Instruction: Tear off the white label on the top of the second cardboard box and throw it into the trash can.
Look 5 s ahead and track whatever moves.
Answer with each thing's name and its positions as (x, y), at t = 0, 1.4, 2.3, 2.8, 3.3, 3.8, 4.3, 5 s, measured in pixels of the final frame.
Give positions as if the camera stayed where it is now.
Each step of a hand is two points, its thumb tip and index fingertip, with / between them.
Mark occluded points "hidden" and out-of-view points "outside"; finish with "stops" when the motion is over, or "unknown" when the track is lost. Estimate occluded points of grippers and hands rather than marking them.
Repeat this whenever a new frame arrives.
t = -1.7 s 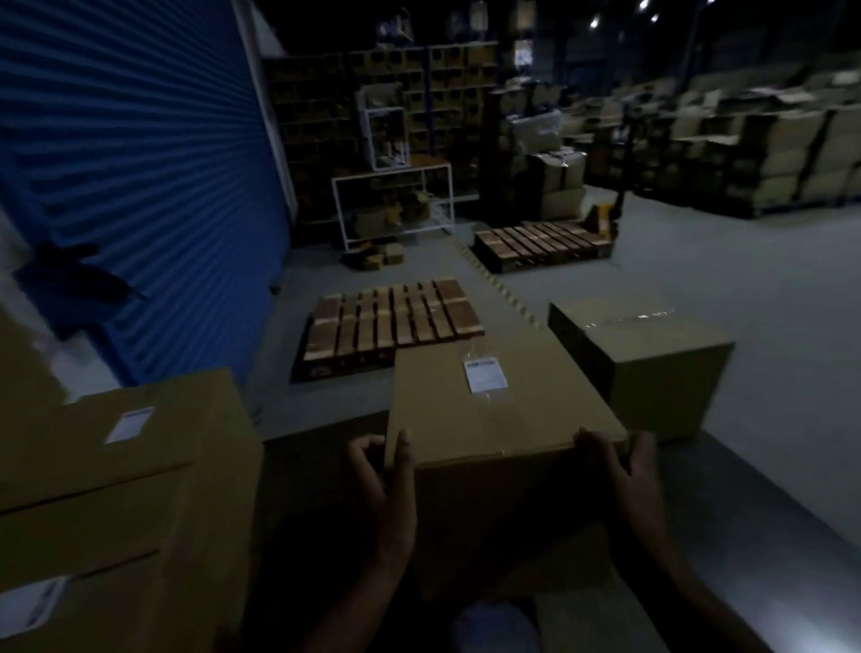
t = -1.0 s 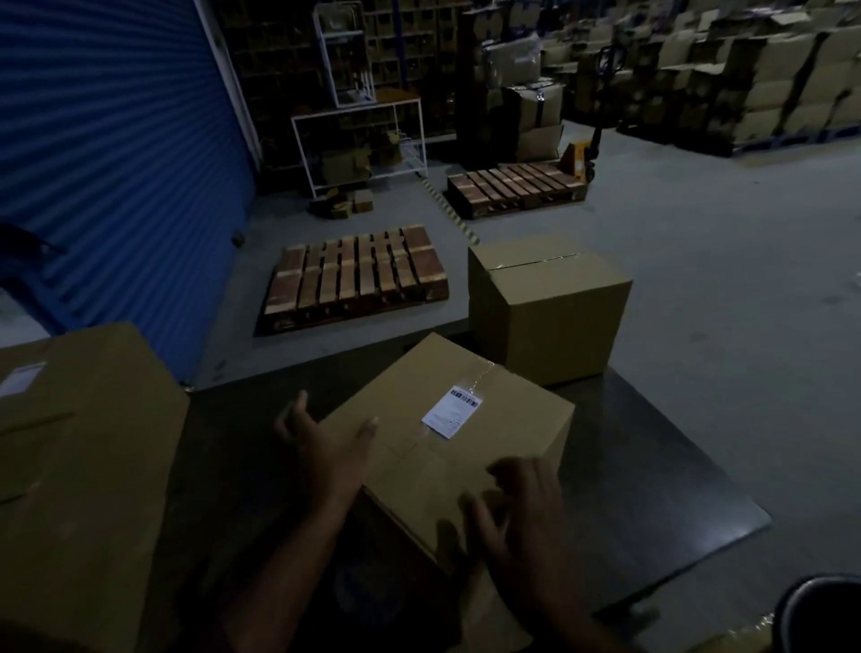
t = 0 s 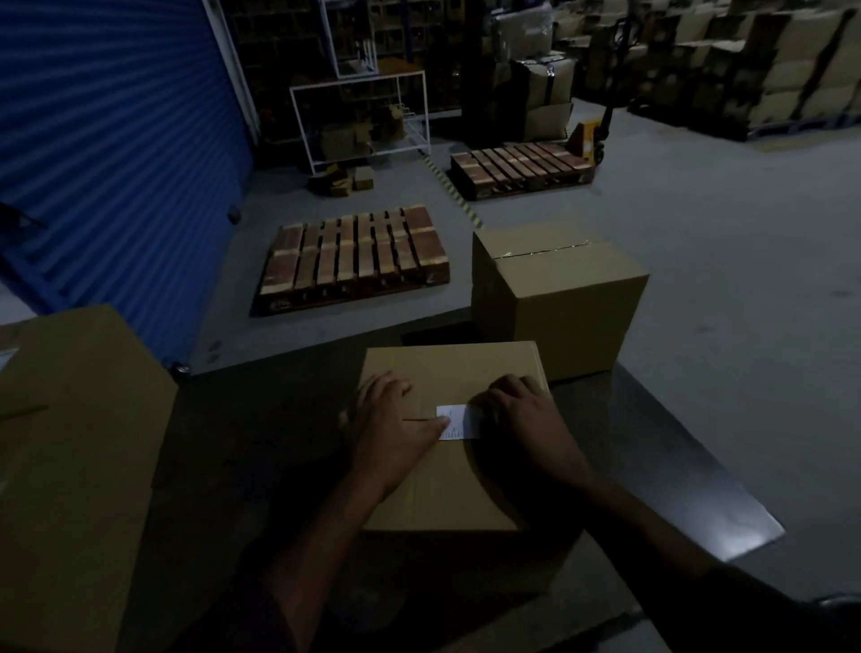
taped brown cardboard box: (457, 458) (443, 454) (443, 454) (442, 454) (438, 453) (396, 455) (414, 466) (423, 470)
white barcode label: (460, 421) (445, 416) (458, 422) (456, 422) (466, 421) (466, 421) (434, 423) (423, 420)
left hand: (445, 409)/(410, 373) (451, 421)/(417, 375) (449, 421)/(415, 376) (452, 421)/(416, 376) (437, 405)/(412, 329) (363, 405)/(305, 377) (403, 414)/(340, 352) (429, 420)/(388, 364)
right hand: (475, 436)/(473, 397) (466, 404)/(469, 397) (485, 403)/(496, 390) (472, 410)/(466, 395) (516, 454)/(544, 434) (477, 359)/(492, 365) (440, 392)/(442, 386) (427, 405)/(427, 389)

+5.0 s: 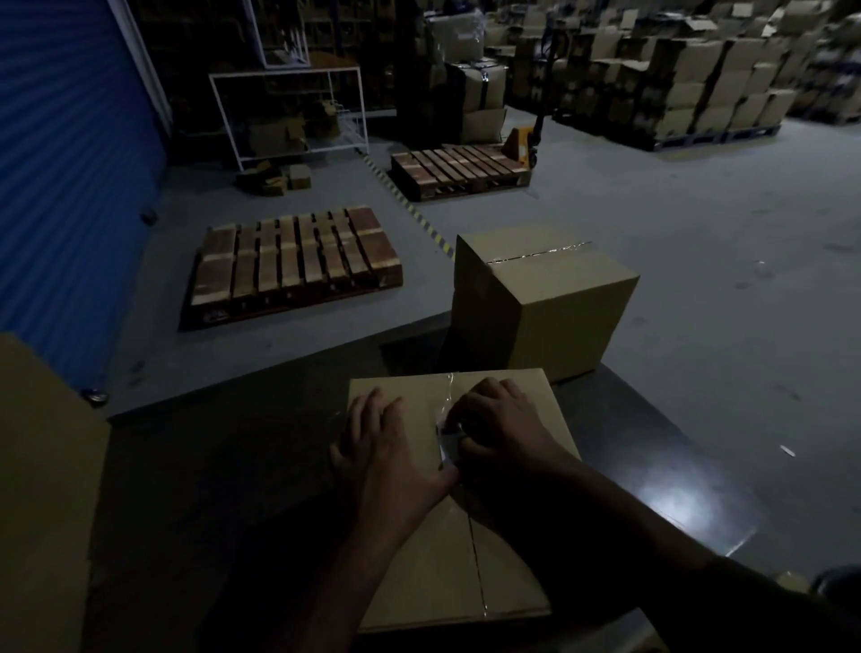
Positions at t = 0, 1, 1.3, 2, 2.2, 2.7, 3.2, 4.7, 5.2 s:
taped brown cardboard box: (457, 505) (459, 506) (460, 505) (449, 499) (445, 492) (481, 481) (472, 486) (448, 490) (449, 493)
white barcode label: (453, 448) (453, 445) (454, 444) (462, 447) (462, 447) (453, 437) (451, 436) (431, 457) (433, 458)
left hand: (459, 447)/(401, 386) (465, 446)/(398, 382) (469, 444)/(397, 384) (394, 438)/(344, 393) (388, 452)/(333, 423) (399, 445)/(341, 391) (446, 407)/(400, 368) (435, 452)/(367, 391) (409, 433)/(371, 404)
right hand: (457, 431)/(446, 411) (460, 424)/(465, 407) (465, 425)/(472, 407) (531, 456)/(548, 423) (525, 437)/(528, 399) (472, 420)/(467, 402) (454, 422)/(459, 405) (463, 454)/(458, 423) (453, 423)/(463, 415)

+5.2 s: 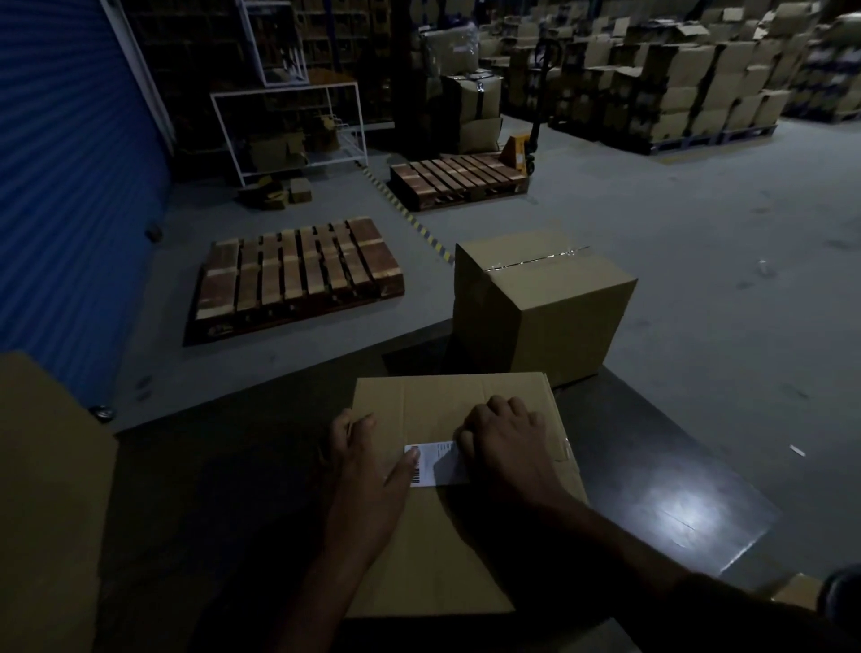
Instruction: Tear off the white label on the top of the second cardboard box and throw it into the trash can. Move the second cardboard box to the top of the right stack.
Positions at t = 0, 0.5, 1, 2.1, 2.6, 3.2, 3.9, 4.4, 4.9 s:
taped brown cardboard box: (455, 501) (455, 500) (459, 497) (463, 482) (463, 482) (463, 482) (436, 503) (455, 494) (413, 468)
white barcode label: (436, 464) (437, 462) (475, 451) outside outside hidden hidden hidden hidden
left hand: (412, 440)/(374, 412) (410, 436)/(374, 413) (367, 438)/(369, 409) outside outside outside (450, 467)/(431, 433) (452, 489)/(446, 450) (335, 457)/(279, 423)
right hand: (455, 429)/(465, 422) (463, 420)/(463, 434) (494, 443)/(487, 443) outside outside (859, 604)/(852, 606) (469, 480)/(465, 442) (468, 505)/(457, 449) (485, 434)/(516, 372)

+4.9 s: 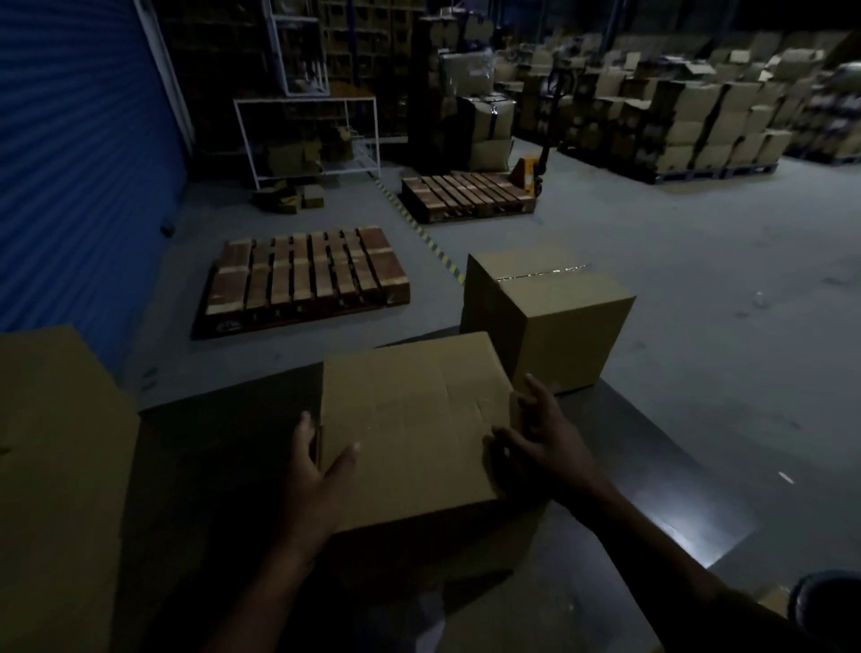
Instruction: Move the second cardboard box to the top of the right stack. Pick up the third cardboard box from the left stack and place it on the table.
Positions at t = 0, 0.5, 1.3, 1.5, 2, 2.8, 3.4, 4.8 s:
taped brown cardboard box: (420, 458) (404, 407) (550, 194) (558, 222) (542, 237) (552, 231) (558, 222) (558, 222)
left hand: (356, 434)/(307, 402) (344, 398)/(317, 388) (555, 90)/(539, 112) (576, 121)/(560, 145) (551, 152)/(537, 171) (575, 195)/(532, 188) (529, 235)/(494, 206) outside
right hand: (494, 421)/(522, 369) (523, 389)/(516, 376) (728, 97)/(701, 104) (719, 122)/(698, 126) (680, 159)/(665, 161) (624, 222)/(650, 203) (536, 253)/(542, 227) outside

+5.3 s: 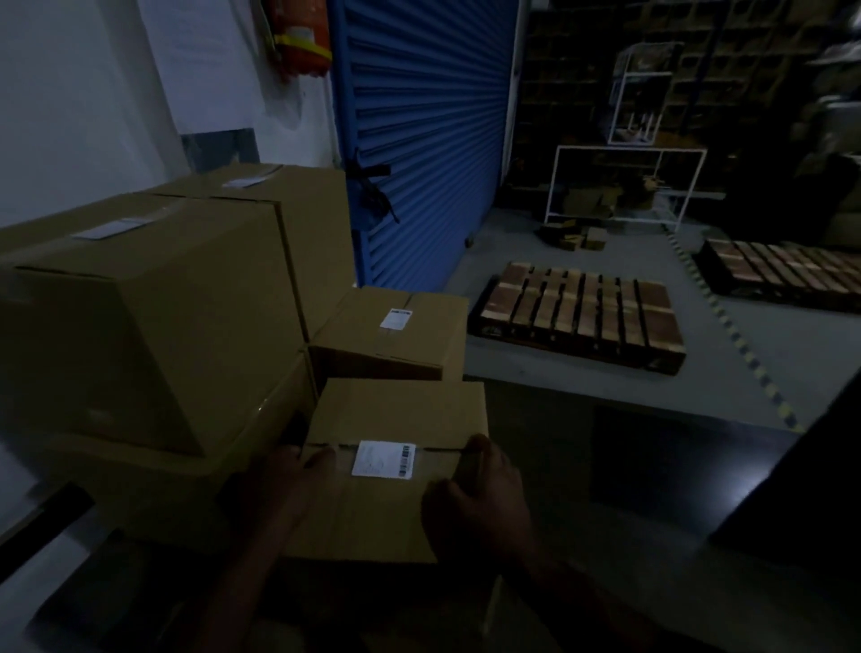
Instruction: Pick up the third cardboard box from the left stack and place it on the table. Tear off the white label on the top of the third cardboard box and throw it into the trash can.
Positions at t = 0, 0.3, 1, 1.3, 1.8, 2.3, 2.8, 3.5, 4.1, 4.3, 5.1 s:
brown cardboard box with white label: (390, 491) (503, 535) outside outside outside outside outside outside stops
left hand: (332, 437)/(308, 451) (448, 465)/(409, 472) outside/(723, 488) outside/(744, 487) outside/(813, 470) outside outside outside outside outside outside
right hand: (440, 476)/(476, 426) (574, 538)/(622, 483) outside outside outside outside outside outside outside outside outside

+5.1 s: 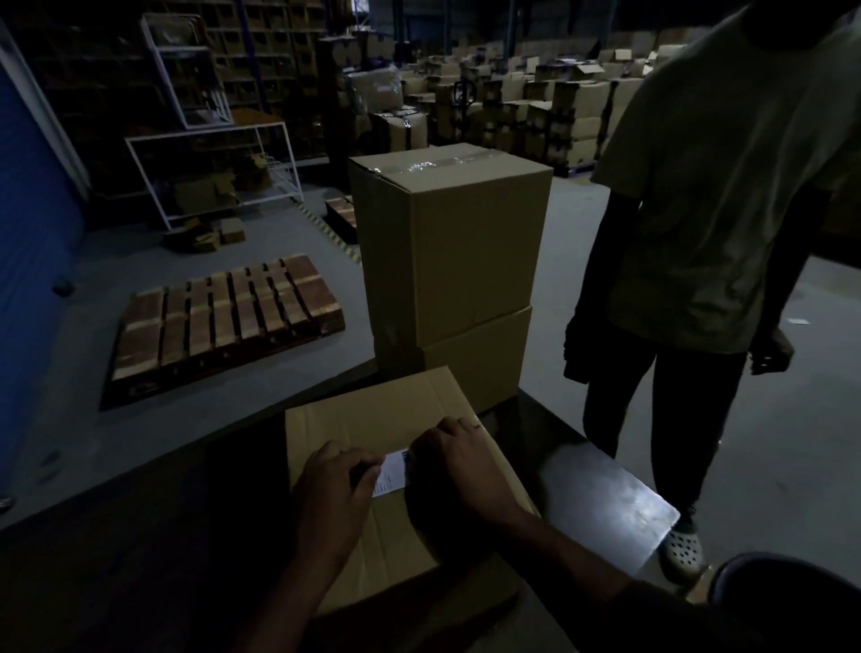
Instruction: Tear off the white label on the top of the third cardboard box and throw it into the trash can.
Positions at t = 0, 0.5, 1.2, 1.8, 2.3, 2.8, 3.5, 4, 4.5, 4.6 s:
brown cardboard box with white label: (401, 495) (395, 497) (379, 535) (379, 535) (379, 535) (378, 535) (375, 534) (381, 533) stops
left hand: (376, 460)/(380, 451) (358, 426)/(306, 384) (396, 479)/(322, 435) (392, 486)/(324, 444) (390, 486)/(323, 445) (390, 484)/(324, 443) (331, 509)/(258, 467) (386, 482)/(327, 449) stops
right hand: (408, 459)/(413, 443) (448, 511)/(449, 470) (398, 482)/(394, 459) (397, 476)/(395, 458) (408, 474)/(407, 464) (412, 481)/(418, 469) (403, 455)/(399, 443) (393, 470)/(391, 452) (397, 466)/(398, 451) (411, 470)/(415, 452)

